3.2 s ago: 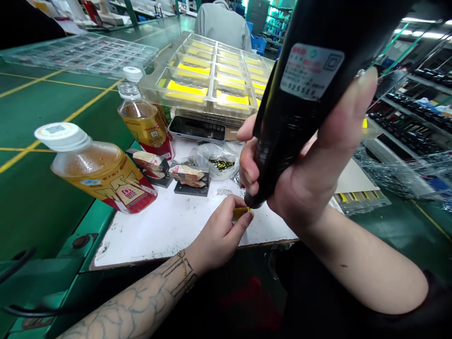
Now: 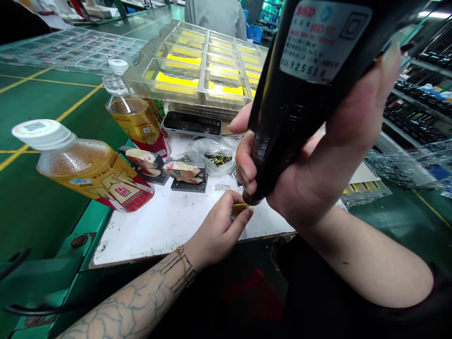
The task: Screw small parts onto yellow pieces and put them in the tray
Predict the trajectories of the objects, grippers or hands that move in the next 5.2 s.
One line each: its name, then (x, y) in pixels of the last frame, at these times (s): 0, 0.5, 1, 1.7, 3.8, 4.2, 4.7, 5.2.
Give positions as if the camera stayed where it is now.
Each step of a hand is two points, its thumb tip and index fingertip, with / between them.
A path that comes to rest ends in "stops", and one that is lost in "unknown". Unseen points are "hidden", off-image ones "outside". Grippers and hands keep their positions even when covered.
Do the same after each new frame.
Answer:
black electric screwdriver: (307, 87) (307, 87) (313, 88) (315, 88) hidden (328, 120) (352, 96) (287, 117)
left hand: (251, 211)/(249, 201) (252, 212)/(248, 203) (251, 211)/(247, 206) (251, 211)/(247, 205) (252, 216)/(245, 212) (252, 216)/(244, 212) (251, 214)/(242, 213) (248, 209)/(238, 207)
right hand: (350, 44)/(259, 146) (316, 58)/(258, 148) (308, 56)/(256, 129) (362, 69)/(238, 132) unknown

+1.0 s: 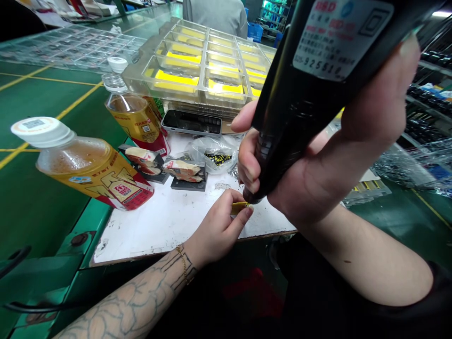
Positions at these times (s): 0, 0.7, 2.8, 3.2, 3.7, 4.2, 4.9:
black electric screwdriver: (314, 85) (317, 85) hidden (330, 117) (353, 94) (287, 116) (256, 122)
flat yellow plastic piece: (239, 206) (240, 207) (238, 210) (238, 210) (237, 208) (234, 207) (219, 198)
left hand: (251, 210)/(247, 204) (251, 210)/(247, 204) (252, 215)/(245, 210) (252, 214)/(244, 211) (251, 213)/(242, 211) (248, 208)/(238, 206) (235, 194)/(224, 196)
right hand: (310, 53)/(256, 127) (363, 66)/(239, 130) unknown

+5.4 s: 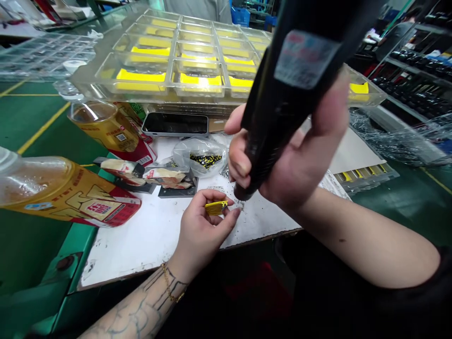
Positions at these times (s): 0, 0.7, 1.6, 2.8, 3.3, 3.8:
black electric screwdriver: (290, 89) (310, 85) hidden (330, 96) (322, 56) (323, 78)
flat yellow plastic piece: (216, 207) (221, 211) (227, 210) (228, 215) stops
left hand: (238, 208)/(224, 200) (239, 212)/(227, 202) (242, 215)/(234, 212) (243, 220)/(238, 212) stops
right hand: (307, 75)/(234, 135) (302, 88)/(231, 146) unknown

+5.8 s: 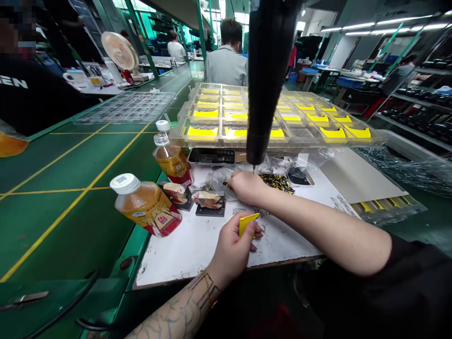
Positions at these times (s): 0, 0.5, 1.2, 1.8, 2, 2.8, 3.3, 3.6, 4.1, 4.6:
flat yellow plastic piece: (247, 223) (249, 226) (247, 226) (256, 230) (256, 229) (259, 235) (262, 240) (259, 237) (258, 235) (255, 234)
small black and yellow part: hidden hidden hidden (268, 220) (268, 221) (269, 231) hidden hidden hidden hidden
left hand: (257, 221)/(256, 219) (261, 224)/(260, 222) (257, 222)/(259, 221) (261, 231)/(266, 227) (261, 230)/(266, 226) (266, 236)/(265, 243) (268, 239)/(265, 245) (266, 236)/(262, 240) (265, 235)/(261, 240) (264, 234)/(259, 239)
right hand: (230, 192)/(231, 184) (235, 191)/(237, 184) (256, 194)/(255, 195) (270, 217)/(266, 218) (270, 218)/(267, 221) (269, 231)/(264, 231) (269, 235)/(274, 243) (266, 230)/(277, 242) (264, 228)/(271, 240) (263, 227)/(269, 241)

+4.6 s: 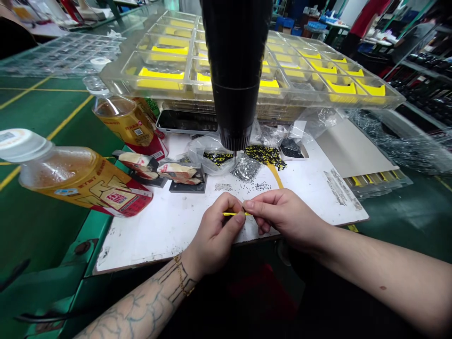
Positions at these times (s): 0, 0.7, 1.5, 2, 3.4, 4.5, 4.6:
black electric screwdriver: (235, 61) (235, 61) (263, 104) (276, 123) (339, 123) hidden hidden
flat yellow plastic piece: (234, 214) (231, 211) (224, 200) (217, 196) (236, 208) (239, 209) (240, 211)
small black and yellow part: hidden (243, 207) (235, 195) (223, 187) (246, 203) stops
left hand: (244, 213)/(239, 219) (240, 211)/(236, 216) (230, 195)/(225, 193) (218, 190)/(216, 187) (251, 213)/(240, 185) (254, 214)/(246, 190) (253, 212)/(247, 192)

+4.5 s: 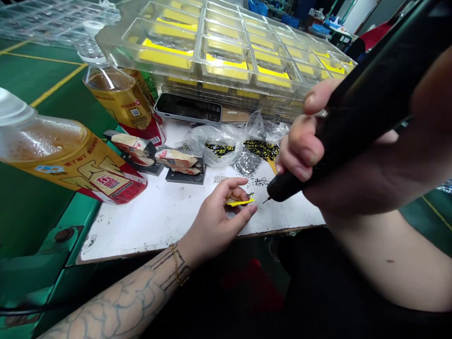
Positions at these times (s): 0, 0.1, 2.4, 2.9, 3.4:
left hand: (255, 208)/(248, 184) (254, 206)/(249, 186) (249, 202)/(248, 194) (249, 202)/(248, 194) (251, 204)/(252, 193)

